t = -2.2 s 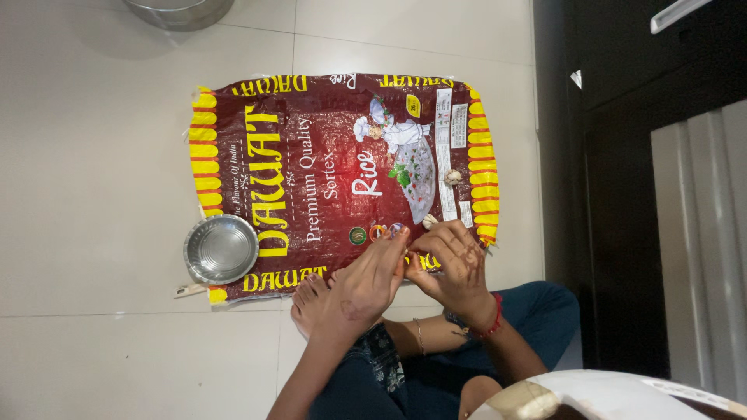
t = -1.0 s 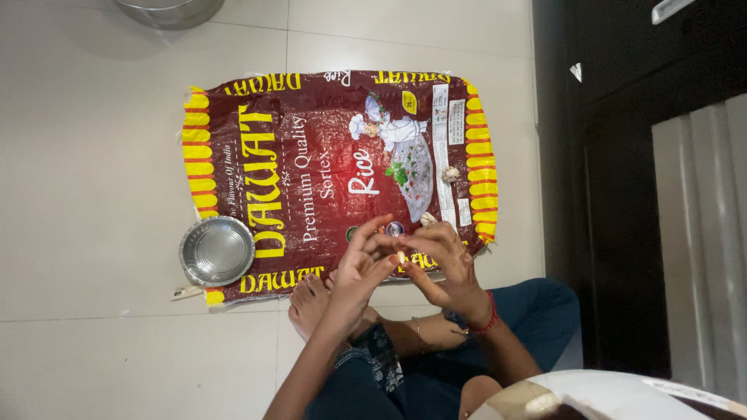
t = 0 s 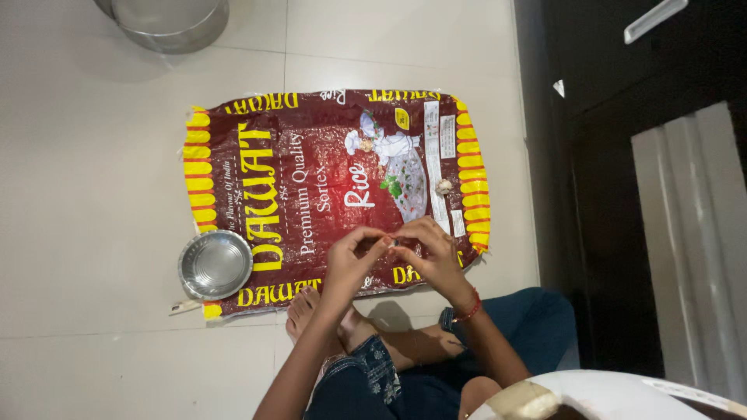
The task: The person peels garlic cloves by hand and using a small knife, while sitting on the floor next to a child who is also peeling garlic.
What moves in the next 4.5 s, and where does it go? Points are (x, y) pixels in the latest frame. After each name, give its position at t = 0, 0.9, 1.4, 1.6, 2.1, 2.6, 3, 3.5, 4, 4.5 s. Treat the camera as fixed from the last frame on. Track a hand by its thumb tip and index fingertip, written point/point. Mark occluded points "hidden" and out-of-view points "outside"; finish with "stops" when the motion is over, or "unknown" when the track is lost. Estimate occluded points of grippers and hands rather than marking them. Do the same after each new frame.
small garlic clove: (391, 243) (390, 224) (484, 225) (485, 233) (511, 228) stops
partly broken garlic bulb: (427, 229) (427, 229) (427, 229) (427, 229) (427, 229) (427, 229) (429, 226) (435, 218) (440, 213) (440, 213)
plump garlic clove: hidden hidden hidden hidden hidden hidden hidden (450, 220) (438, 223) (432, 227)
left hand: (386, 243)/(387, 240) (388, 222)/(388, 226) (438, 273)/(443, 281) (474, 299)/(478, 303) (475, 281)/(485, 266) (423, 220)/(419, 214) (435, 227)/(435, 216) (435, 229)/(431, 209) (437, 223)/(437, 217) (433, 228)/(432, 223)
right hand: (393, 251)/(397, 236) (394, 236)/(396, 222) (490, 212)/(491, 215) (504, 228)/(507, 231) (471, 236)/(472, 225) (441, 228)/(445, 220) (440, 232)/(446, 223) (451, 219)/(451, 215) (441, 230)/(440, 222) (433, 234)/(432, 227)

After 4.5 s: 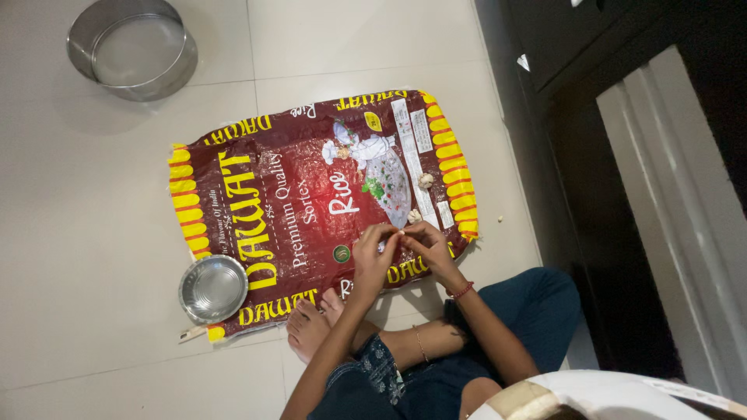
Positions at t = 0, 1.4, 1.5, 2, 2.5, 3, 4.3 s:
left hand: (395, 235)/(393, 230) (397, 241)/(393, 235) (397, 244)/(393, 239) (397, 247)/(391, 244) (397, 248)/(388, 245) (397, 245)/(389, 241) (378, 239)/(373, 238)

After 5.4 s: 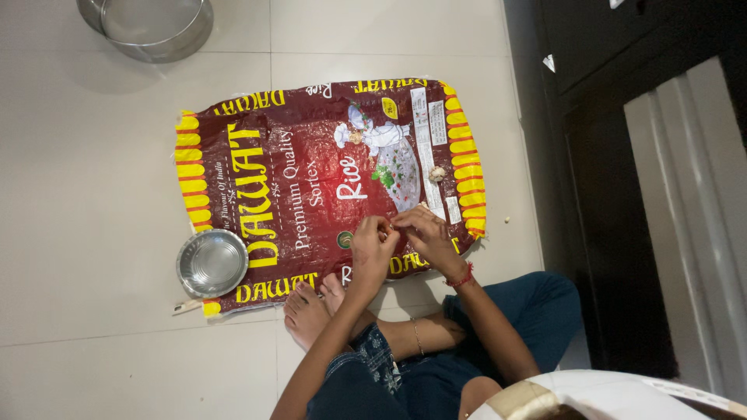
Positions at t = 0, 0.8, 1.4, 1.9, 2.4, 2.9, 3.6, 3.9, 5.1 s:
plump garlic clove: (392, 225) (395, 221) (405, 213) (389, 217) (396, 220) (396, 221) (394, 220) (392, 222) (388, 226)
right hand: (403, 229)/(399, 222) (398, 226)/(394, 220) (411, 212)/(400, 208) (406, 226)/(392, 216) (401, 222)/(422, 180) (400, 223)/(418, 180) (397, 226)/(406, 193) (398, 226)/(394, 215) (391, 231)/(390, 223)

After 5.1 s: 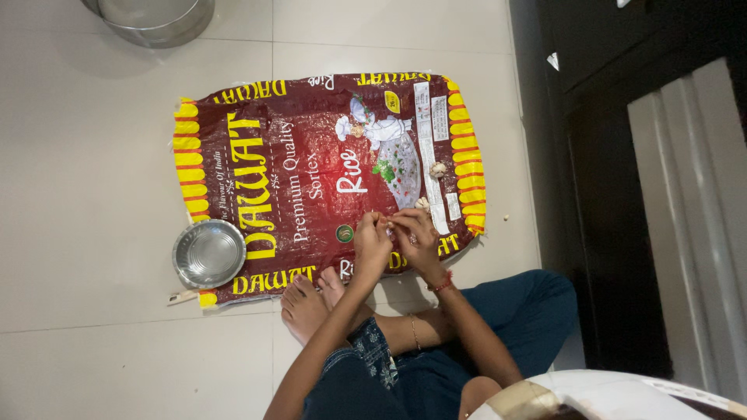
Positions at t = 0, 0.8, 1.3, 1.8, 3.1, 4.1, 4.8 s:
left hand: (381, 220)/(380, 218) (378, 216)/(375, 217) (390, 221)/(388, 217) (388, 220)/(387, 218) (394, 220)/(390, 217) (398, 225)/(391, 222) (390, 226)/(384, 224)
right hand: (392, 227)/(392, 218) (404, 220)/(395, 215) (404, 221)/(393, 213) (401, 221)/(394, 218) (405, 223)/(405, 211) (403, 225)/(400, 219) (406, 218)/(398, 211)

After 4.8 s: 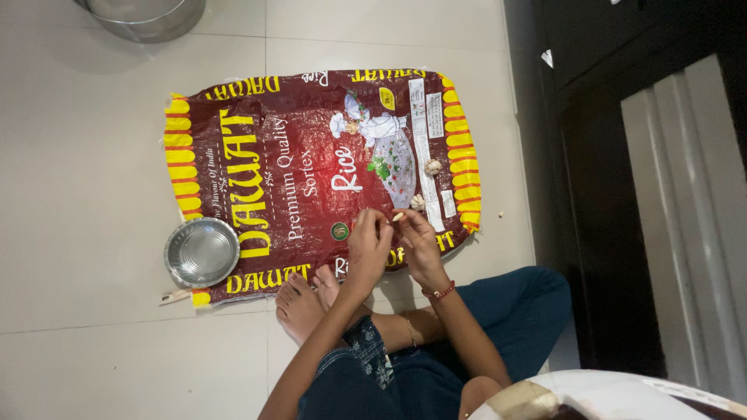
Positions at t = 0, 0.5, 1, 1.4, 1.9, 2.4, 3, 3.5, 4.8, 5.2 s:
plump garlic clove: (398, 217) (402, 219) (399, 218) (402, 223) (407, 230) (408, 235) (412, 237) (411, 237) (410, 233) (397, 233)
left hand: (388, 224)/(382, 222) (391, 219)/(390, 217) (391, 221)/(388, 217) (394, 221)/(390, 216) (397, 232)/(399, 224) (401, 237)/(402, 233) (407, 233)/(410, 242) (402, 239)/(404, 235) (391, 226)/(391, 224) (370, 223)/(367, 222)
right hand: (405, 216)/(396, 210) (403, 221)/(397, 216) (408, 223)/(399, 213) (405, 225)/(405, 219) (406, 230)/(405, 236) (408, 238)/(402, 243) (415, 236)/(410, 232) (417, 238)/(408, 246) (418, 233)/(409, 235) (397, 237)/(401, 230)

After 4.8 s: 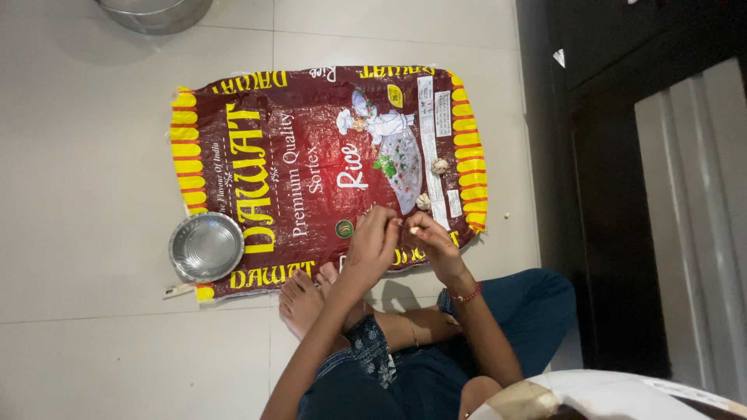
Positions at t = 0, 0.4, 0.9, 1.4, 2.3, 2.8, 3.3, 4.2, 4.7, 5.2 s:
partly broken garlic bulb: (424, 202) (424, 202) (424, 202) (424, 202) (424, 202) (424, 202) (444, 191) (441, 194) (444, 194) (432, 185)
plump garlic clove: (414, 230) (402, 230) (387, 234) (302, 223) (247, 224) hidden hidden (254, 221) stops
left hand: (396, 223)/(395, 221) (375, 219)/(372, 219) (383, 224)/(386, 228) (304, 223)/(307, 224) (266, 219)/(264, 219) (408, 198)/(403, 189) (443, 220)/(439, 181) (440, 202)/(436, 170) (440, 203)/(447, 170) (412, 185)/(414, 167)
right hand: (423, 231)/(414, 232) (402, 234)/(405, 228) (394, 242)/(402, 240) (360, 236)/(369, 244) (367, 364)/(364, 350) (380, 364)/(369, 343) (414, 288)/(411, 278) (446, 189)/(447, 187) (450, 187)/(450, 187) (439, 205)/(441, 198)

